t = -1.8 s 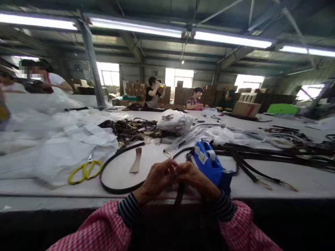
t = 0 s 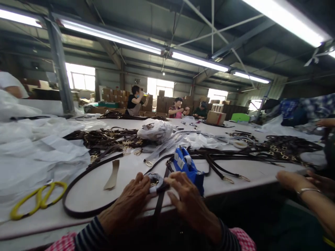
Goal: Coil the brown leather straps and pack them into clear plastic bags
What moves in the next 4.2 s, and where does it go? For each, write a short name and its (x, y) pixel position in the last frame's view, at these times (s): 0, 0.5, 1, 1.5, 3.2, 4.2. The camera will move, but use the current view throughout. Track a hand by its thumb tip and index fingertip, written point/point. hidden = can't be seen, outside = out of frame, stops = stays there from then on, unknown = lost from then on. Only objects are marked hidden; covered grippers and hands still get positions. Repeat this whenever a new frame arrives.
coiled brown strap in clear plastic bag: (155, 183) (152, 179) (149, 169) (163, 177) (160, 162) hidden
left hand: (153, 191)/(154, 192) (154, 184)/(151, 187) (149, 168)/(149, 172) (165, 180)/(161, 185) (133, 195)/(136, 179) (78, 167)/(81, 168)
right hand: (173, 188)/(166, 180) (197, 169)/(200, 173) (201, 177)/(204, 184) (181, 191)/(186, 202) (170, 149)/(164, 149) (117, 152)/(118, 153)

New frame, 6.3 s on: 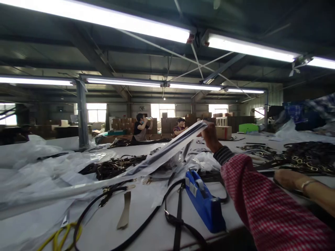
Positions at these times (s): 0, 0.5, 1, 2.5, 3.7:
brown strap in long clear plastic sleeve: (157, 158) (152, 185) outside outside outside

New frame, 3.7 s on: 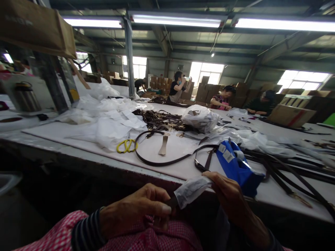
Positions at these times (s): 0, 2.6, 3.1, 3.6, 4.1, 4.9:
brown strap in long clear plastic sleeve: (192, 191) hidden hidden (196, 188) (202, 199) (196, 185)

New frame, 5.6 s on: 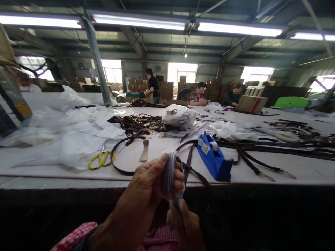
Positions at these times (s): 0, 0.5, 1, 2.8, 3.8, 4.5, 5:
brown strap in long clear plastic sleeve: (173, 178) (164, 172) (159, 176) (160, 182) (161, 184) (155, 178) (158, 175)
left hand: (174, 157)/(182, 168) (165, 158)/(167, 161) (161, 168)/(162, 170) (152, 163)/(154, 180) (153, 164)/(159, 185) (148, 155)/(150, 167) (151, 154)/(153, 159)
right hand: (176, 210)/(166, 218) (188, 225)/(183, 225) (175, 233)/(174, 225) (162, 199)/(162, 190) unknown

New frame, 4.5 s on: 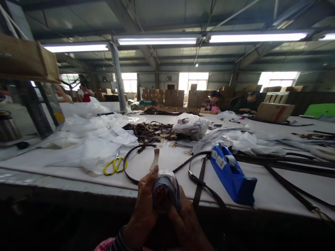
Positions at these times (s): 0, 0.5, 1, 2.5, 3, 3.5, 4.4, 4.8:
brown strap in long clear plastic sleeve: (166, 192) (169, 189) (164, 191) (174, 185) (170, 180) (173, 180) (171, 174) (170, 173)
left hand: (161, 166)/(162, 179) (163, 166)/(165, 171) (157, 166)/(155, 178) unknown
right hand: (169, 213)/(168, 198) (171, 195)/(172, 184) (166, 197)/(164, 193) (180, 200)/(171, 184) (181, 180)/(176, 184) unknown

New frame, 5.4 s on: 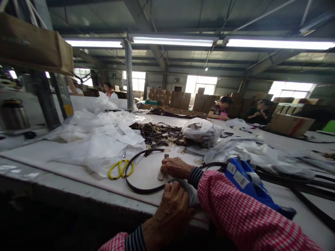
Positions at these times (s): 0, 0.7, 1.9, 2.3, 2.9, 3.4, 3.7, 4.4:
brown strap in long clear plastic sleeve: (186, 190) (186, 191) (185, 180) (186, 180) (187, 181) (189, 184) (192, 186) (198, 190)
tan paper strip: (163, 168) (162, 167) (214, 218) (201, 199) (193, 204) (195, 208) hidden hidden
left hand: (191, 208)/(187, 202) (187, 205)/(188, 195) (186, 163)/(186, 173) (197, 167)/(187, 177) (197, 168)/(187, 180) (198, 171)/(184, 179) (199, 173)/(186, 181) (195, 194)/(191, 196)
right hand: (167, 169)/(165, 172) (162, 171)/(164, 168) (217, 230)/(209, 242) (203, 212)/(199, 225) (197, 220)/(186, 225) (199, 209)/(188, 211) (199, 206)/(195, 212) (202, 208)/(199, 215)

